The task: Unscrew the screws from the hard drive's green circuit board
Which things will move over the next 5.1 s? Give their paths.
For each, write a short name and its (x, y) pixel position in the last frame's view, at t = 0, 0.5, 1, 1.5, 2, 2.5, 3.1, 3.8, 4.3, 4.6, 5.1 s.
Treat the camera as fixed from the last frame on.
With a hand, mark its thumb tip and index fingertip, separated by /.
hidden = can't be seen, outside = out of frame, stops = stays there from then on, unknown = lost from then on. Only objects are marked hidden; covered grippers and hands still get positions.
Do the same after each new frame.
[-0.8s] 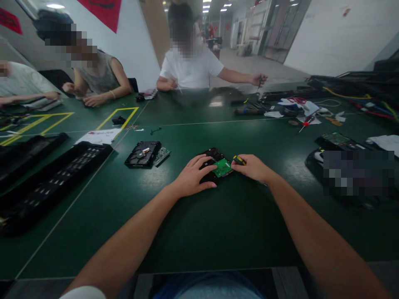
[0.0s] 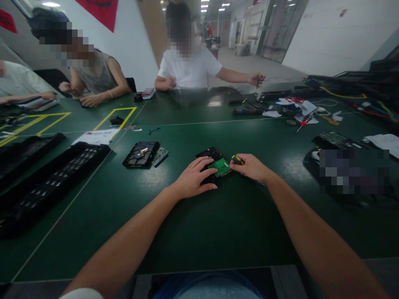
yellow and black screwdriver: (238, 159) (238, 159) (238, 160) (238, 159) (238, 160) (239, 159) (239, 159) (240, 155) (246, 144) (242, 145) (239, 149)
left hand: (216, 187)/(219, 171) (217, 188)/(220, 171) (218, 190)/(222, 173) (221, 188)/(224, 165) (221, 188)/(224, 165) (221, 188)/(225, 166) (221, 187)/(224, 166) (218, 186)/(216, 159) stops
right hand: (230, 166)/(232, 166) (230, 166)/(232, 166) (230, 166)/(232, 166) (230, 166)/(232, 166) (231, 165)/(232, 166) (230, 164)/(232, 165) (230, 164)/(233, 165) (234, 154)/(232, 151) (242, 147)/(244, 132) (239, 148)/(239, 134) (236, 153)/(236, 138)

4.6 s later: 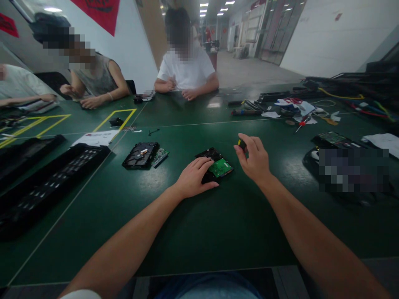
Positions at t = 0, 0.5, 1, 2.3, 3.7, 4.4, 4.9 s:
yellow and black screwdriver: (241, 145) (238, 149) (252, 143) (244, 142) (244, 146) stops
right hand: (239, 148)/(239, 134) (236, 153)/(235, 138) (245, 147)/(254, 131) (242, 150)/(247, 130) (238, 152)/(246, 133) stops

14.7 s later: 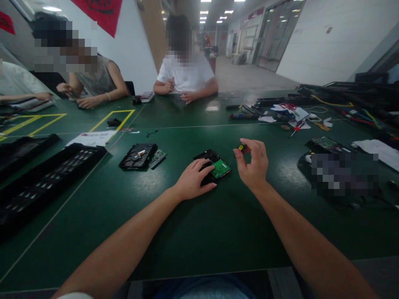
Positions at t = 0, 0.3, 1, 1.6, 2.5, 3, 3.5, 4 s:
yellow and black screwdriver: (241, 148) (243, 151) (239, 148) (237, 148) (231, 151) (236, 146) (232, 147) (231, 144)
left hand: (214, 186)/(215, 167) (215, 185)/(216, 167) (215, 185)/(215, 167) (215, 186)/(216, 167) (216, 186)/(216, 167) (217, 185)/(215, 166) (218, 184)/(213, 161) (225, 180)/(219, 159)
right hand: (237, 151)/(240, 140) (237, 151)/(240, 141) (237, 150)/(239, 140) (240, 150)/(239, 139) (231, 143)/(229, 145) (238, 142)/(234, 144) (233, 140)/(231, 139) (229, 135)/(230, 136)

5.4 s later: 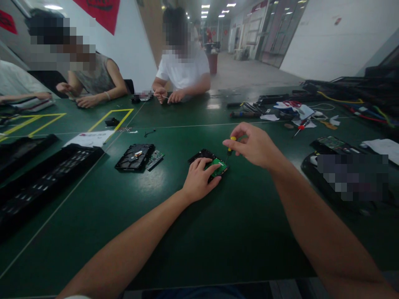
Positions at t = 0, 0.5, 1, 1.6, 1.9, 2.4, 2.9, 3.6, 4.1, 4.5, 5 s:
right hand: (223, 143)/(231, 139) (225, 143)/(225, 141) (224, 141)/(227, 139) (225, 140)/(228, 139) (223, 144)/(224, 146) (229, 136)/(225, 138) (225, 136)/(230, 140) (229, 137)/(225, 141) (226, 137)/(231, 139) (228, 137)/(227, 142) (227, 139)/(227, 140)

